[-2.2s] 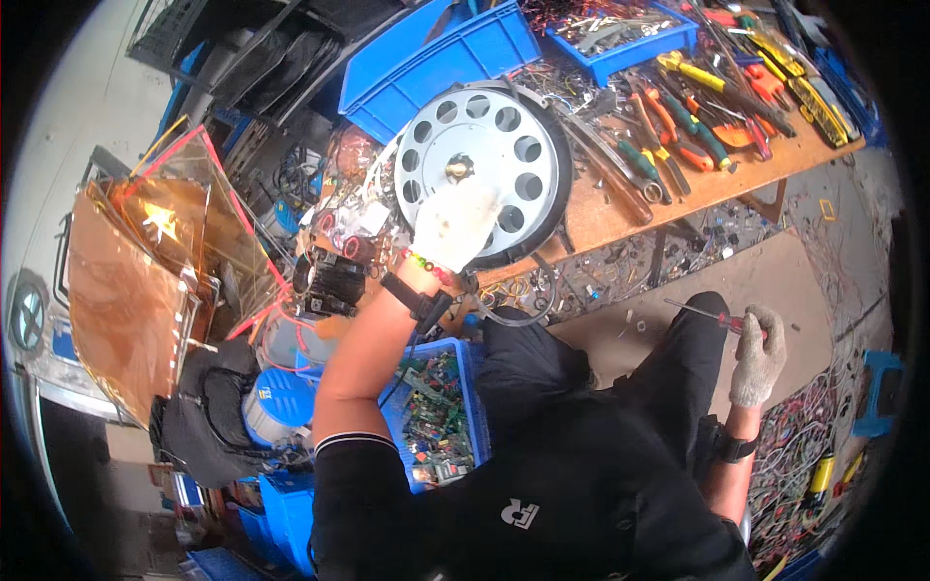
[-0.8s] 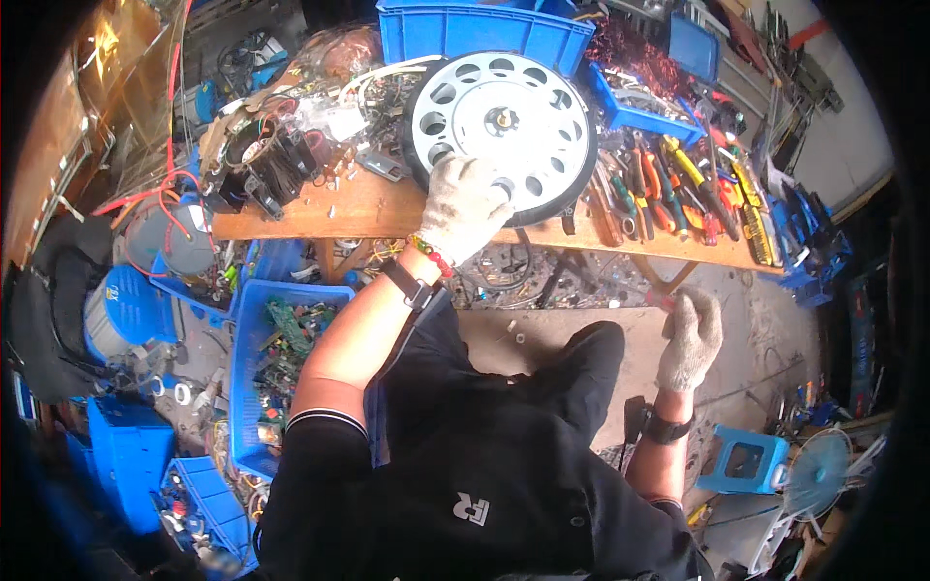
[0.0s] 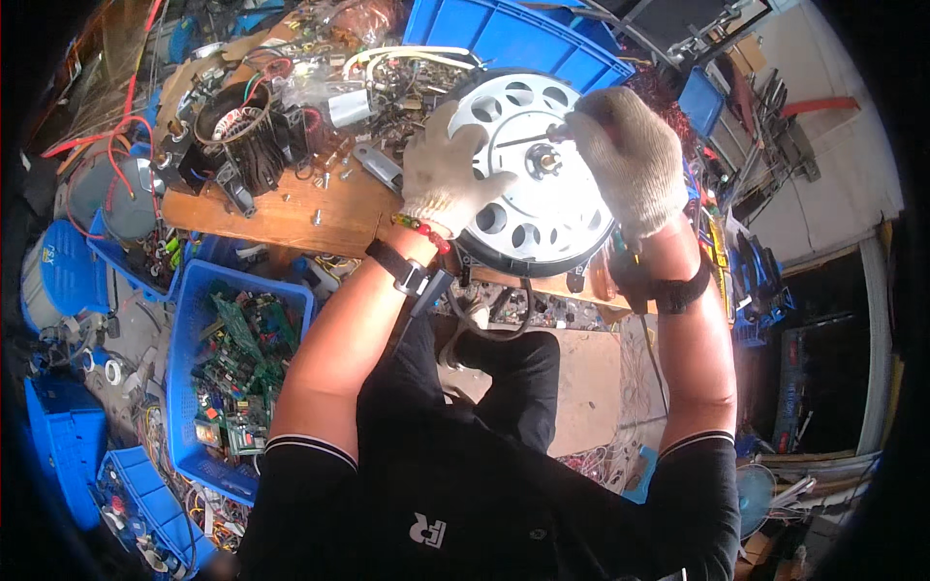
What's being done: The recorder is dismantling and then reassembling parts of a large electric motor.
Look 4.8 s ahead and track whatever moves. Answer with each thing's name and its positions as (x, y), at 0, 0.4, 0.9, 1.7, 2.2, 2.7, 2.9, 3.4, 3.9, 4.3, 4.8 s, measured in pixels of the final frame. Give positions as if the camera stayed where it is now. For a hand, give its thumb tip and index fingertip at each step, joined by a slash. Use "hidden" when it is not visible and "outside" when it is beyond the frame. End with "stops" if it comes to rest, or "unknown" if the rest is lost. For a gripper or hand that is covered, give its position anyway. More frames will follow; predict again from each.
red-handled screwdriver: (557, 134) (547, 124) (551, 121) (528, 125) (534, 90) (628, 213) (631, 233) (587, 233) (587, 235) (588, 237) (573, 249)
left hand: (501, 178)/(478, 141) (502, 180)/(478, 148) (503, 180)/(483, 145) (501, 178)/(485, 141) (501, 177)/(486, 141) (493, 177)/(479, 149) (496, 179)/(483, 149) (477, 179)/(470, 150) (473, 179)/(467, 147) (477, 181)/(469, 149) (482, 179)/(471, 148)
right hand: (573, 121)/(585, 111) (558, 104)/(570, 97) (558, 103)/(570, 99) (526, 111)/(536, 95) (539, 87)/(549, 63) (644, 215)/(663, 208) (661, 253)/(674, 235) (596, 257)/(612, 242) (616, 245)/(595, 253) (606, 256)/(601, 246) (574, 274)/(589, 255)

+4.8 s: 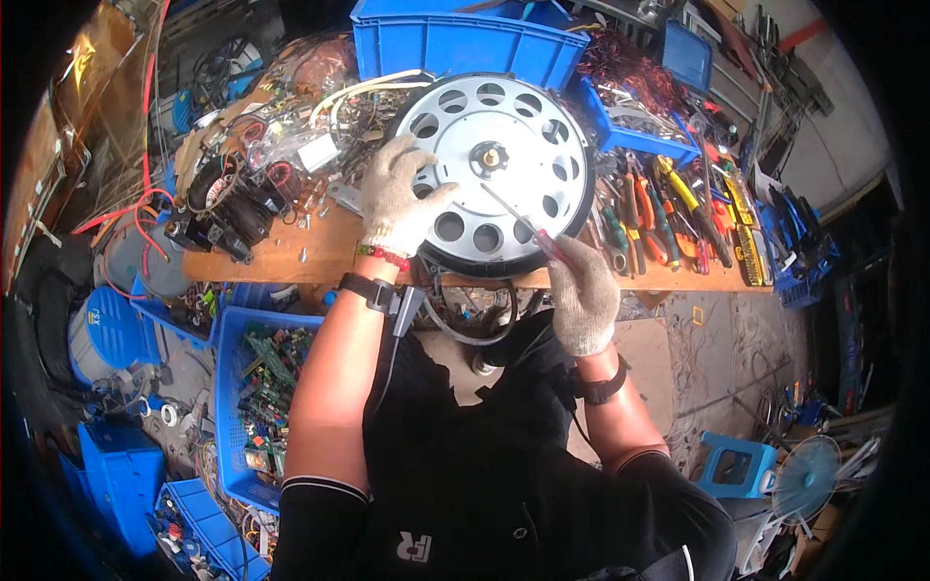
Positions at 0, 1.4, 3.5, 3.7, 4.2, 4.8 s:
red-handled screwdriver: (543, 240) (465, 133) (417, 129) (420, 130) (428, 124) (458, 128)
left hand: (447, 190)/(429, 164) (457, 185)/(436, 158) (455, 177)/(399, 139) (444, 170)/(384, 149) (455, 177)/(410, 163) (482, 201)/(440, 168)
right hand: (550, 265)/(562, 243) (467, 115)/(485, 103) (398, 120)/(420, 110) (410, 124)/(426, 114) (413, 118)/(423, 105) (467, 115)/(470, 110)

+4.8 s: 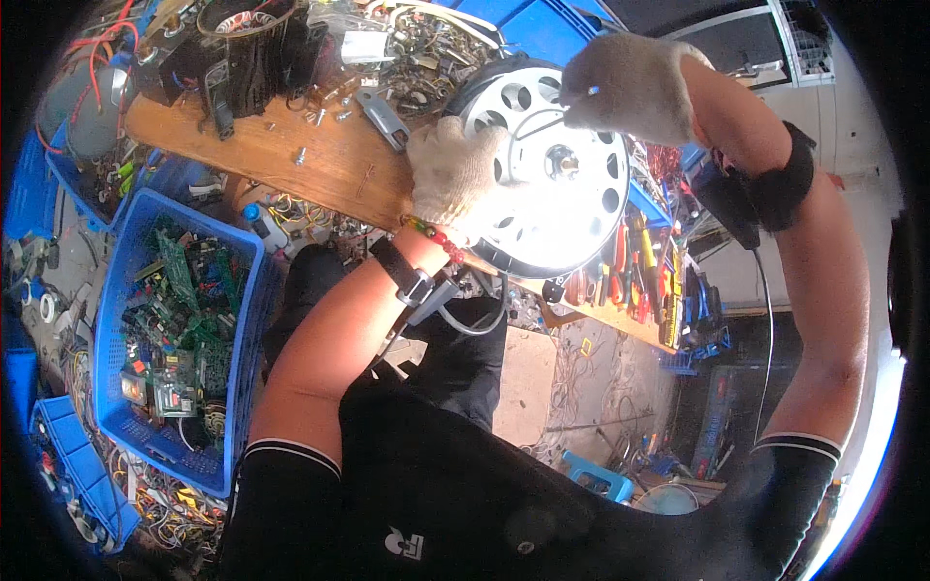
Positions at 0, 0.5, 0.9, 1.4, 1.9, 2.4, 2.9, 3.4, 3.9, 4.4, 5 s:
round motor with perforated silver disc: (545, 166) (542, 165) (542, 164) (541, 165) (543, 165) (544, 167) (539, 168) (544, 169) (559, 180) stops
red-handled screwdriver: (567, 118) (546, 112) (551, 114) (562, 115) (560, 119) (565, 118) (583, 110) (649, 240) (566, 254) (594, 219) (588, 226)
left hand: (521, 187)/(496, 134) (523, 188)/(504, 138) (523, 189)/(502, 136) (524, 188)/(500, 136) (521, 188)/(497, 135) (515, 186)/(494, 136) (515, 184)/(493, 134) (525, 179)/(543, 127) (526, 160)/(543, 129) (524, 154)/(546, 129) (503, 169)/(541, 115)
right hand: (589, 115)/(586, 110) (523, 96)/(549, 91) (540, 95)/(556, 69) (563, 108)/(565, 81) (560, 111)/(554, 76) (559, 117)/(539, 88) (568, 110)/(546, 91) (645, 267)/(653, 243) (534, 274)/(550, 270) (573, 227)/(572, 237) (570, 235)/(564, 242)

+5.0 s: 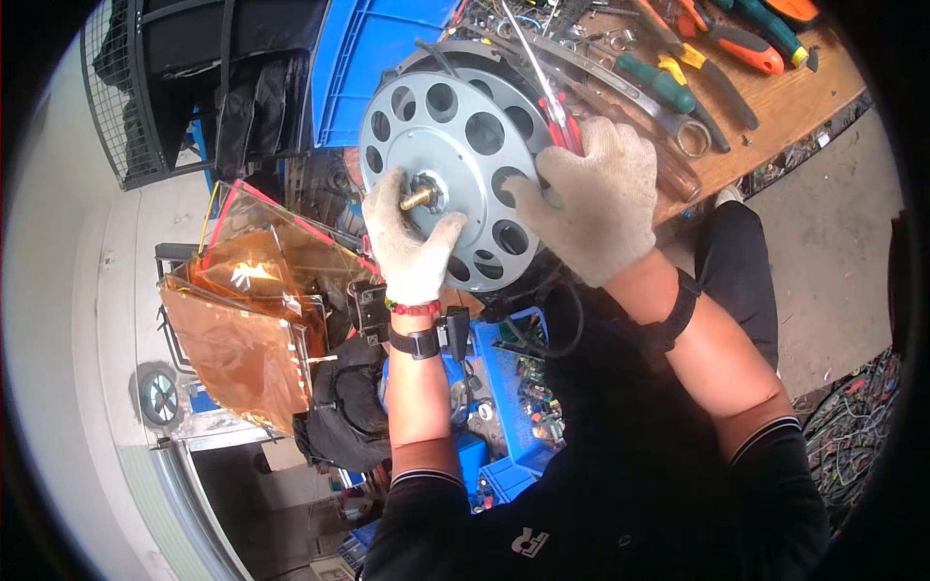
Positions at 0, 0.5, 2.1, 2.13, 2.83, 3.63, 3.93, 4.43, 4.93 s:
round motor with perforated silver disc: (456, 174) (458, 175) (425, 195) (429, 196) (460, 176) (455, 185) (453, 188) (450, 187) (447, 177)
red-handled screwdriver: (554, 109) (547, 116) (502, 159) (503, 159) (610, 199) (608, 216) (595, 207) (506, 237) (480, 234)
left hand: (454, 220)/(402, 177) (436, 223)/(403, 188) (375, 219)/(387, 204) (375, 220)/(387, 204) (444, 205)/(415, 186) (457, 201)/(420, 183) (477, 209)/(410, 196) (479, 212)/(401, 209) (460, 215)/(422, 215)
right hand: (523, 186)/(552, 178) (513, 195)/(548, 190) (508, 231)/(495, 219) (508, 230)/(495, 217) (602, 250)/(621, 161) (608, 265)/(619, 199) (606, 257)/(618, 193) (532, 278)/(536, 234) (504, 267)/(503, 227)

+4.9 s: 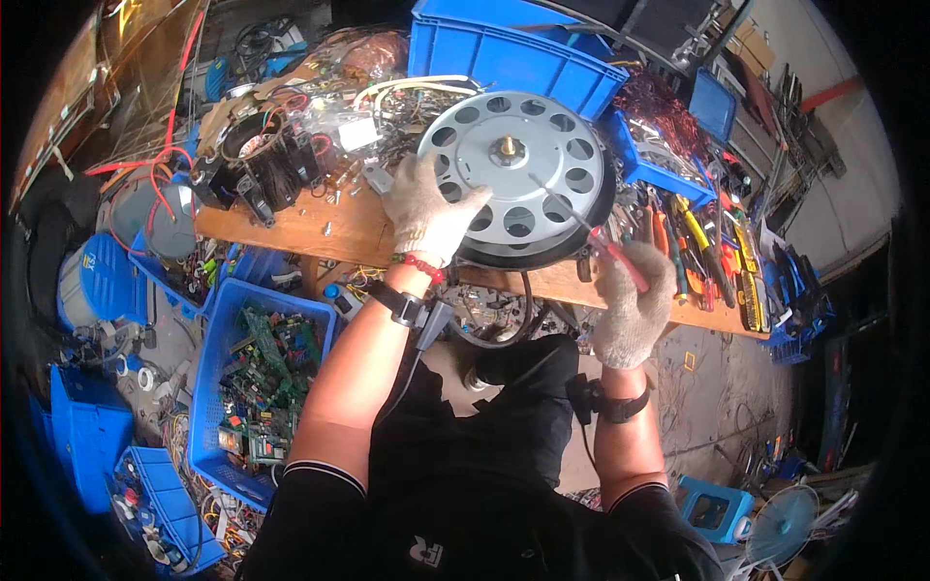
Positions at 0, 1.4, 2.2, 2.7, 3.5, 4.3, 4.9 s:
red-handled screwdriver: (600, 238) (515, 134) (476, 143) (478, 140) (488, 134) (474, 134) (474, 130)
left hand: (482, 194)/(434, 155) (505, 215)/(462, 174) (507, 215)/(465, 182) (504, 215)/(466, 179) (506, 215)/(466, 179) (505, 215)/(465, 180) (501, 209)/(457, 178)
right hand: (612, 264)/(624, 250) (516, 113)/(536, 108) (460, 128)/(466, 105) (472, 131)/(464, 99) (469, 118)/(478, 101) (459, 110)/(461, 97) (448, 120)/(455, 97)

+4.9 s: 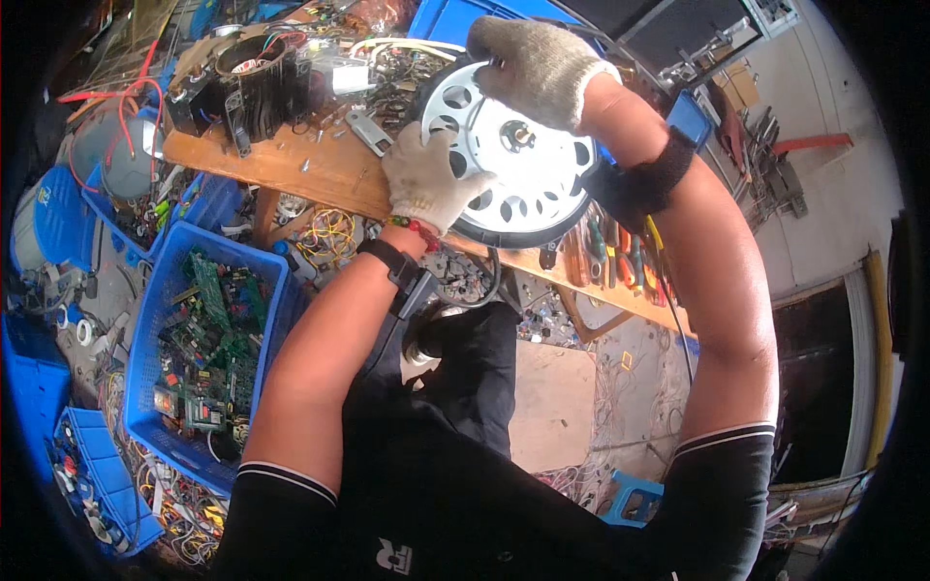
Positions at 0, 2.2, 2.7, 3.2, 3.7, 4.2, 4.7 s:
round motor with perforated silver disc: (511, 150) (483, 219) (487, 209) (517, 164) (508, 148) stops
red-handled screwdriver: (490, 87) hidden hidden hidden (494, 93) (480, 56) (477, 81)
left hand: (486, 175)/(447, 137) (479, 169)/(466, 119) (472, 122)/(458, 115) (469, 136)/(450, 113) (475, 137)/(459, 119) stops

